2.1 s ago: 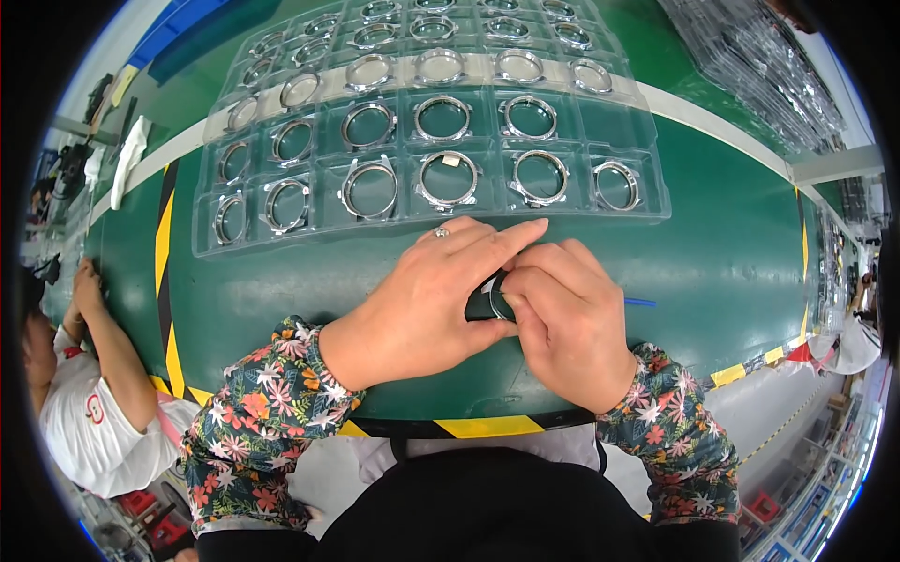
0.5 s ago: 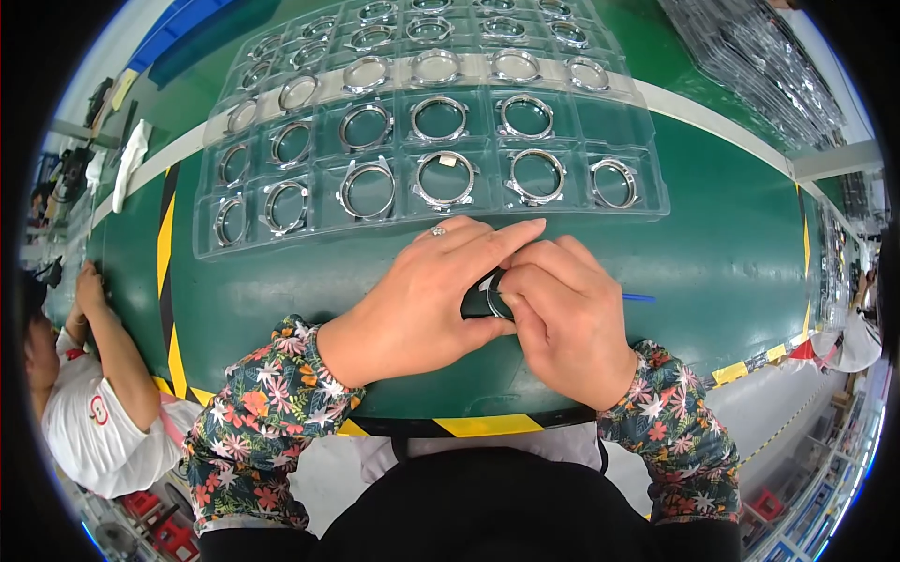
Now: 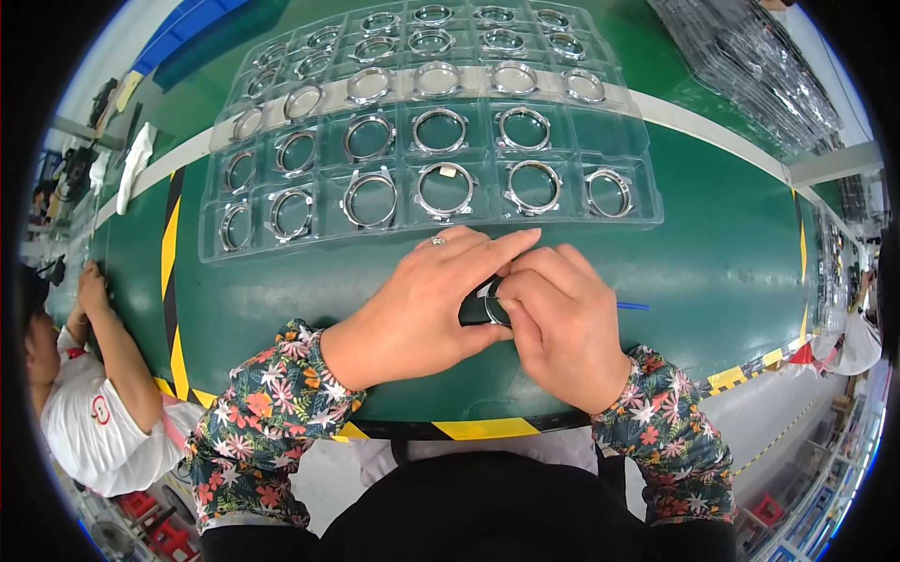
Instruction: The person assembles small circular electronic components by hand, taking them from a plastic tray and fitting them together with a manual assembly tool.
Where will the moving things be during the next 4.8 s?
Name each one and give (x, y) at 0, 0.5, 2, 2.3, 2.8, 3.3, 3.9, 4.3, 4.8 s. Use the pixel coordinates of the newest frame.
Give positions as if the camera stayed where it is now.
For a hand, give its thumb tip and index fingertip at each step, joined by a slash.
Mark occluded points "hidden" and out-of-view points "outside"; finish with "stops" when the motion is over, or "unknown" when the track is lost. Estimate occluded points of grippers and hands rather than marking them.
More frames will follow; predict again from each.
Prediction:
silver watch case ring: (505, 302) (506, 302) (508, 304) (508, 303) (508, 304) (480, 294) (436, 274) (441, 282) (471, 290)
blue and cream pen-shaped tool: (627, 306) (627, 299) (631, 307) (629, 302) (628, 301) (622, 277) (556, 243) (567, 246) (609, 265)
left hand: (501, 332)/(545, 231) (501, 332)/(545, 231) (505, 333)/(551, 231) (502, 332)/(549, 230) (501, 334)/(549, 228) (498, 325)/(547, 216) (455, 309)/(503, 215) (458, 313)/(510, 225) (482, 318)/(541, 224)
right hand: (524, 302)/(517, 296) (525, 302)/(519, 300) (526, 300)/(521, 297) (526, 301)/(520, 297) (526, 304)/(519, 298) (506, 319)/(500, 294) (466, 317)/(471, 304) (478, 317)/(477, 299) (500, 317)/(507, 304)

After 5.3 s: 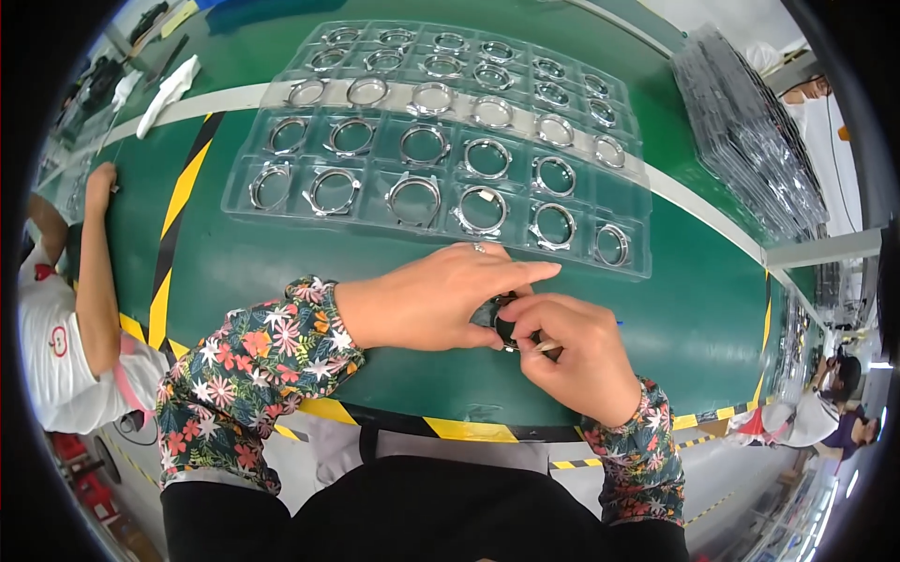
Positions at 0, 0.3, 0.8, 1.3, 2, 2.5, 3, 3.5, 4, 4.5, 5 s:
silver watch case ring: (512, 322) (518, 321) (514, 323) (450, 302) (441, 287) (503, 314) (512, 316) (515, 318) (513, 319) (506, 310) (526, 300)
blue and cream pen-shaped tool: (550, 346) (566, 357) (590, 347) (474, 311) (465, 285) (516, 339) (535, 331) (576, 330) (615, 302) (606, 289) hidden
left hand: (497, 337)/(563, 266) (503, 341)/(571, 269) (493, 343)/(565, 277) (459, 341)/(522, 253) (454, 327)/(500, 238) (501, 342)/(562, 242) (510, 342)/(565, 243) (508, 346)/(565, 247) (495, 350)/(563, 255) (495, 340)/(560, 247) (517, 331)/(565, 244)
right hand: (534, 340)/(531, 334) (550, 354)/(551, 354) (567, 355)/(563, 357) (477, 320)/(484, 306) (472, 307)/(474, 298) (517, 340)/(513, 315) (527, 329)/(528, 322) (551, 333)/(550, 326) (600, 294)/(601, 288) (588, 284)/(591, 277) (623, 268)/(627, 251)

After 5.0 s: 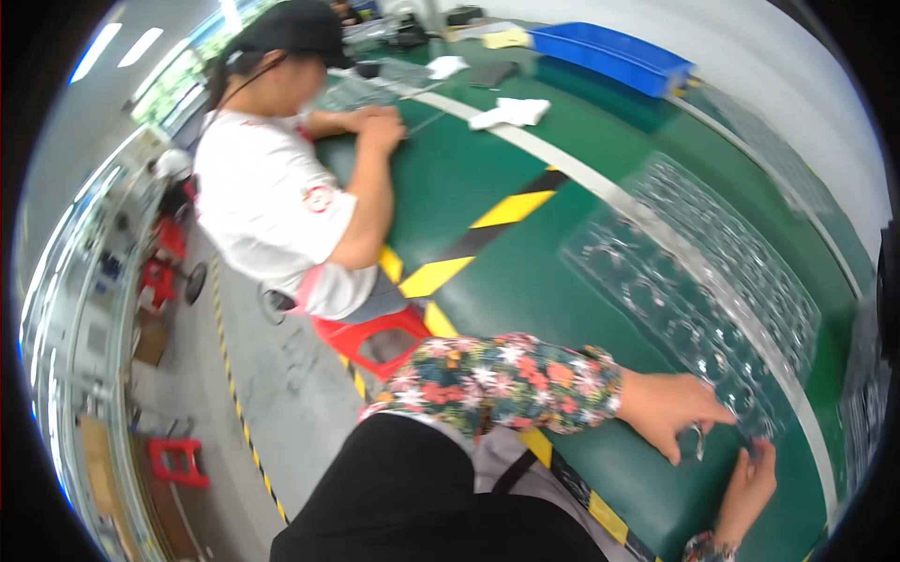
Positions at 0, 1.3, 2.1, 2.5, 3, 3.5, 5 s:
right hand: (753, 455)/(763, 443) (694, 445)/(699, 438) (686, 448)/(691, 441) stops

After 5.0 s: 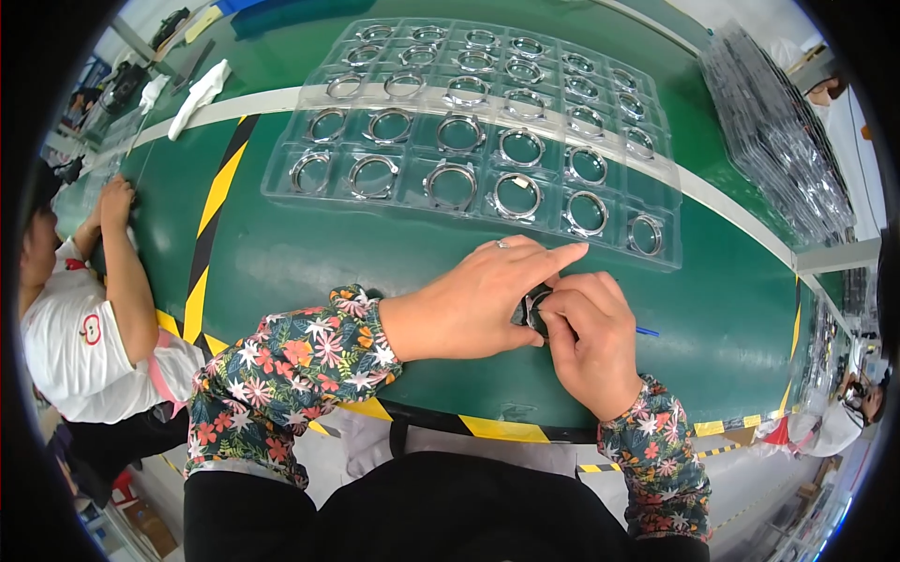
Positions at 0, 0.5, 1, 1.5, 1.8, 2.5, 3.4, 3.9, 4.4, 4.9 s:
silver watch case ring: (543, 312) (546, 314) (545, 311) (544, 311) (549, 310) (571, 294) (564, 300) (566, 293) (519, 315) (546, 321)
blue and cream pen-shaped tool: (644, 330) (644, 327) (643, 328) (641, 329) (646, 324) hidden hidden hidden (622, 292) (574, 324)
left hand: (533, 331)/(593, 244) (537, 331)/(594, 246) (535, 330)/(594, 244) (535, 333)/(594, 244) (538, 331)/(599, 244) (565, 327)/(605, 243) (560, 334)/(609, 254) (558, 333)/(609, 254) (519, 332)/(586, 255) (528, 340)/(588, 250)
right hand: (557, 317)/(555, 312) (558, 319)/(556, 312) (558, 316)/(559, 312) (555, 317)/(556, 313) (558, 317)/(557, 312) (566, 299)/(570, 295) (566, 309)/(556, 300) (565, 308)/(558, 296) (541, 313)/(539, 302) (557, 333)/(560, 316)

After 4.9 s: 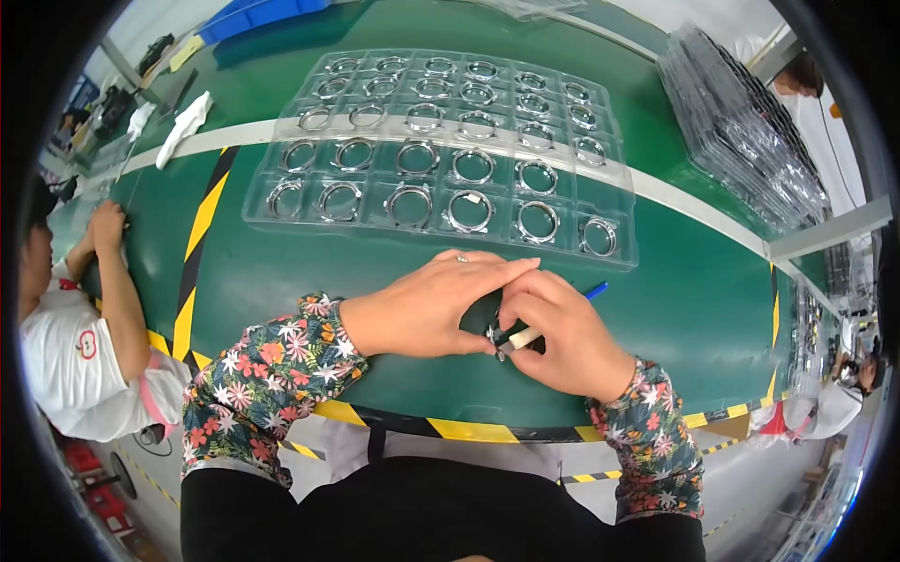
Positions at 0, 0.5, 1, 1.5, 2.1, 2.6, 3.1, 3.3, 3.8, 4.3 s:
silver watch case ring: (505, 332) (513, 328) (522, 313) (534, 324) (502, 325) stops
blue and cream pen-shaped tool: (532, 333) hidden hidden hidden (605, 336) stops
left hand: (490, 352)/(539, 261) (515, 364)/(555, 261) (519, 353)/(557, 261) (525, 357)/(567, 289) (497, 350)/(547, 263) stops
right hand: (517, 343)/(516, 326) (536, 336)/(539, 329) (537, 326)/(535, 318) (542, 328)/(543, 320) (514, 327)/(513, 320) stops

